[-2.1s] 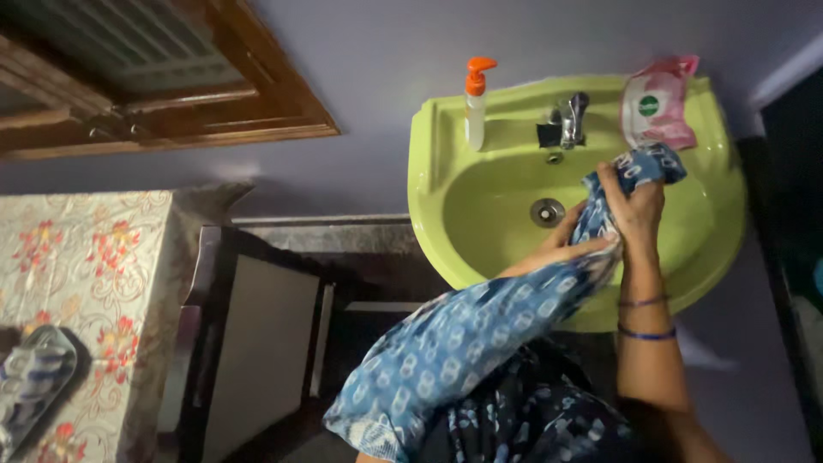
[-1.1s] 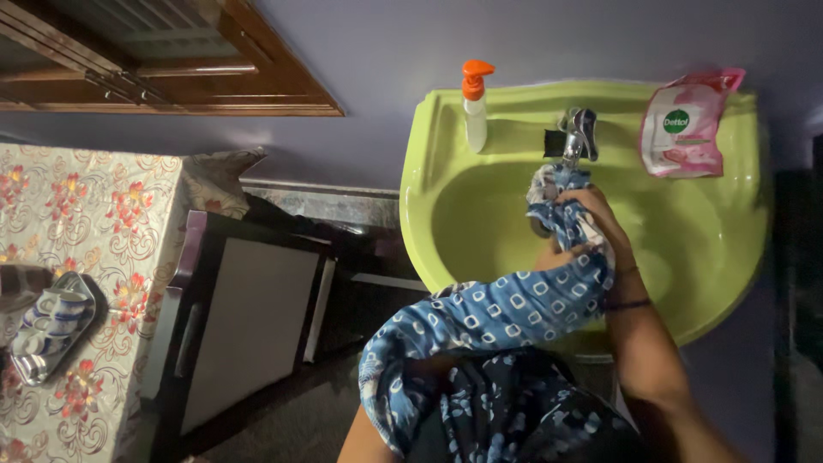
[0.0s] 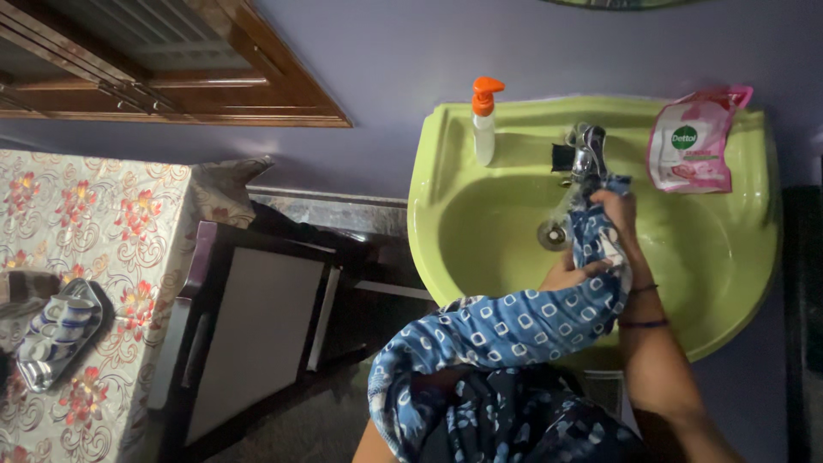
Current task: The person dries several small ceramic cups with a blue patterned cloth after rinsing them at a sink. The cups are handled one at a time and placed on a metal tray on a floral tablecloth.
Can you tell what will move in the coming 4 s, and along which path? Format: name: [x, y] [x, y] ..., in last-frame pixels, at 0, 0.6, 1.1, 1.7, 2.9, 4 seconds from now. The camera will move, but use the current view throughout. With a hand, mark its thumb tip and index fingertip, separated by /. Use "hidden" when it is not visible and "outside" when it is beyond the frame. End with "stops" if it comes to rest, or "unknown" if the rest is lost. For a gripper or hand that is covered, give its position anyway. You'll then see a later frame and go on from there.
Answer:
blue patterned cloth: [566, 298] [569, 296] [566, 302] [577, 353] outside outside
left hand: [600, 249]/[588, 233] [604, 259]/[597, 242] [598, 276]/[585, 255] [614, 357]/[620, 330] outside outside
right hand: [588, 193]/[586, 195] [610, 161]/[605, 167] [577, 193]/[579, 194] [610, 230]/[609, 257] outside outside

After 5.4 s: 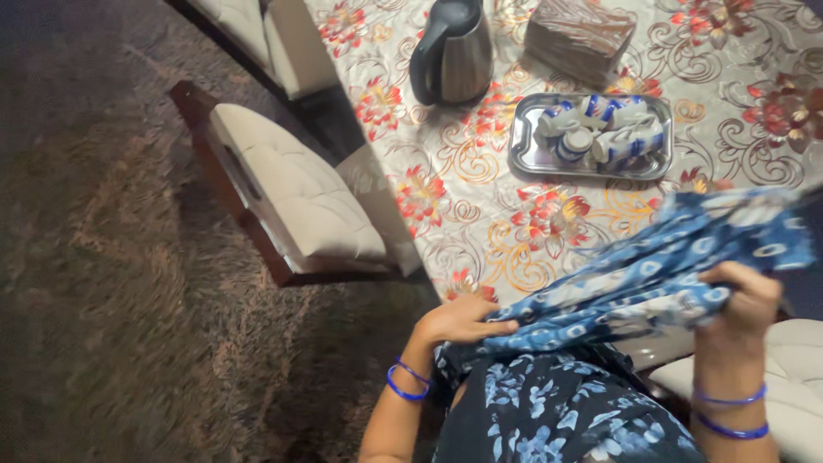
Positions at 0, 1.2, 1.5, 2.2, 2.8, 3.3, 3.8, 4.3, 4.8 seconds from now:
blue patterned cloth: [649, 277] [632, 191] [618, 188] [605, 173] [617, 183] [592, 207] [571, 226] [583, 221] [529, 227]
small white and blue ceramic cup: [556, 121] [569, 98] [548, 111] [624, 84] [622, 122] [601, 158] [602, 144] [608, 147] [624, 155]
left hand: [512, 330]/[495, 328] [554, 119]/[559, 111] [548, 119]/[534, 120] [604, 152]/[581, 111] [584, 167]/[584, 122] [557, 134]/[562, 139] [561, 122]/[560, 121] [594, 163]/[569, 151] [607, 186]/[594, 182]
right hand: [704, 274]/[718, 209] [642, 195]/[633, 149] [635, 168]/[628, 144] [611, 182]/[593, 139] [699, 106]/[617, 108] [676, 112]/[572, 120] [621, 146]/[578, 138] [640, 127]/[598, 136] [675, 147]/[622, 136]

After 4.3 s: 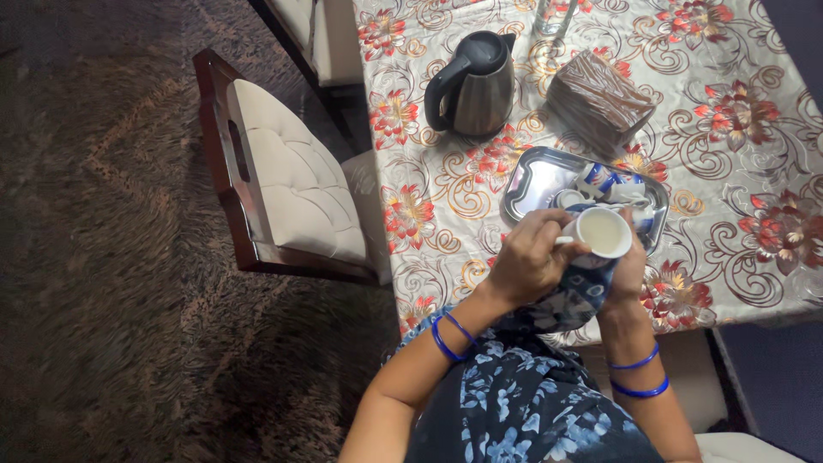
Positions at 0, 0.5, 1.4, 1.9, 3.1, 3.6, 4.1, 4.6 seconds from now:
blue patterned cloth: [572, 291] [519, 286] [578, 300] [610, 243] [573, 276] [583, 239] [563, 265] [571, 264]
small white and blue ceramic cup: [599, 237] [615, 242] [603, 243] [592, 221] [584, 221] [546, 227] [537, 235] [533, 248]
left hand: [586, 246]/[563, 230] [597, 267]/[585, 260] [577, 258]/[581, 240] [591, 248]/[576, 246] [544, 214]/[533, 186] [583, 263]/[541, 184] [563, 267]/[556, 196] [550, 283]/[557, 228]
right hand: [632, 210]/[592, 213] [664, 230]/[615, 213] [614, 243]/[589, 234] [636, 236]/[609, 215] [575, 250]/[583, 206] [536, 259]/[563, 212] [550, 268]/[550, 222] [561, 239]/[573, 202]

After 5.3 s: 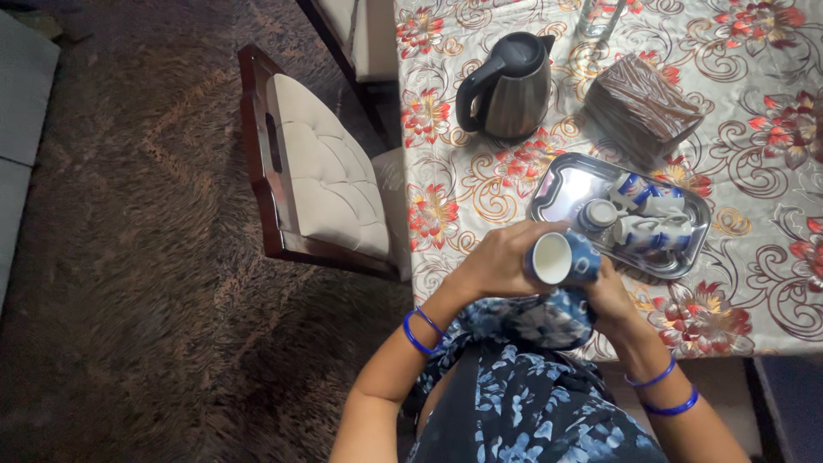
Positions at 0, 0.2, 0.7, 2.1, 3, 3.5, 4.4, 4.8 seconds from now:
blue patterned cloth: [556, 306] [575, 290] [521, 293] [519, 288] [505, 290] [525, 302] [521, 299] [520, 289]
small white and blue ceramic cup: [550, 258] [529, 243] [525, 277] [524, 259] [525, 258] [526, 250] [529, 269] [533, 252]
left hand: [553, 286]/[566, 223] [540, 276]/[550, 210] [521, 308]/[538, 267] [518, 277]/[534, 234] [512, 267]/[536, 231] [526, 237]/[554, 220] [510, 297]/[529, 270] [520, 273]/[554, 232]
right hand: [564, 270]/[557, 256] [575, 282]/[568, 258] [564, 283]/[571, 271] [547, 296]/[534, 269] [531, 284]/[534, 259] [535, 288]/[520, 265] [564, 286]/[569, 267] [561, 271]/[567, 257]

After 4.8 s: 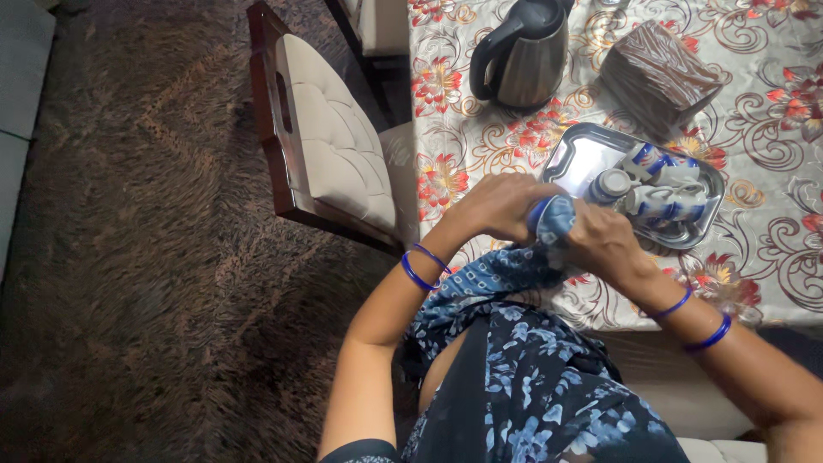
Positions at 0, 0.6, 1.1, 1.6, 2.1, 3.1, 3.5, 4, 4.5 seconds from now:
blue patterned cloth: [527, 257] [603, 263] [539, 256] [543, 253] [548, 249] [613, 254] [539, 254] [536, 282] [538, 271]
small white and blue ceramic cup: [543, 217] [526, 196] [544, 212] [544, 207] [539, 201] [537, 200] [544, 224] [536, 239] [535, 241]
left hand: [528, 239]/[565, 198] [549, 219]/[556, 152] [558, 229]/[583, 178] [558, 226]/[578, 165] [555, 225]/[577, 163] [549, 231]/[568, 152] [548, 245]/[576, 186] [529, 224]/[557, 198] [528, 240]/[545, 206]
right hand: [570, 239]/[576, 225] [602, 265]/[619, 220] [559, 259]/[574, 243] [568, 258]/[570, 236] [569, 267]/[575, 233] [619, 252]/[626, 216] [560, 250]/[567, 226] [543, 279]/[540, 268] [561, 272]/[560, 255]

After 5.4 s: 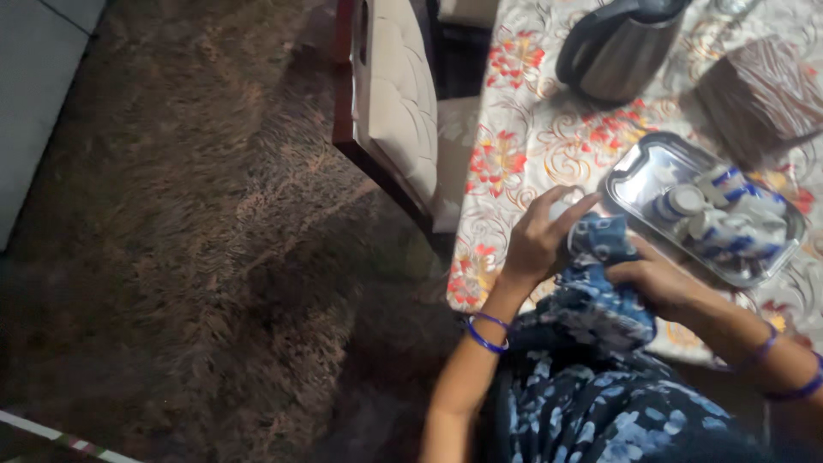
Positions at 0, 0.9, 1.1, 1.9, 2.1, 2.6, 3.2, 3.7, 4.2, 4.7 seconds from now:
blue patterned cloth: [598, 286] [609, 282] [627, 275] [649, 285] [640, 289] [644, 289] [641, 274] [607, 290] [607, 293] [645, 299]
small white and blue ceramic cup: [579, 237] [632, 247] [644, 241] [660, 289] [647, 282] [648, 261] [563, 150] [555, 132] [555, 144] [566, 155]
left hand: [577, 229]/[591, 195] [626, 256]/[647, 207] [645, 249]/[659, 202] [662, 310]/[677, 298] [657, 307]/[670, 286] [645, 276]/[653, 233] [591, 159]/[556, 138] [569, 149]/[556, 115] [567, 163]/[557, 125] [581, 177]/[575, 119]
right hand: [610, 274]/[593, 247] [656, 273]/[659, 251] [671, 266]/[674, 250] [714, 232]/[697, 229] [696, 247]/[683, 240] [664, 273]/[641, 248] [659, 270]/[650, 242] [638, 290]/[632, 271] [634, 290]/[629, 274] [672, 300]/[662, 280]

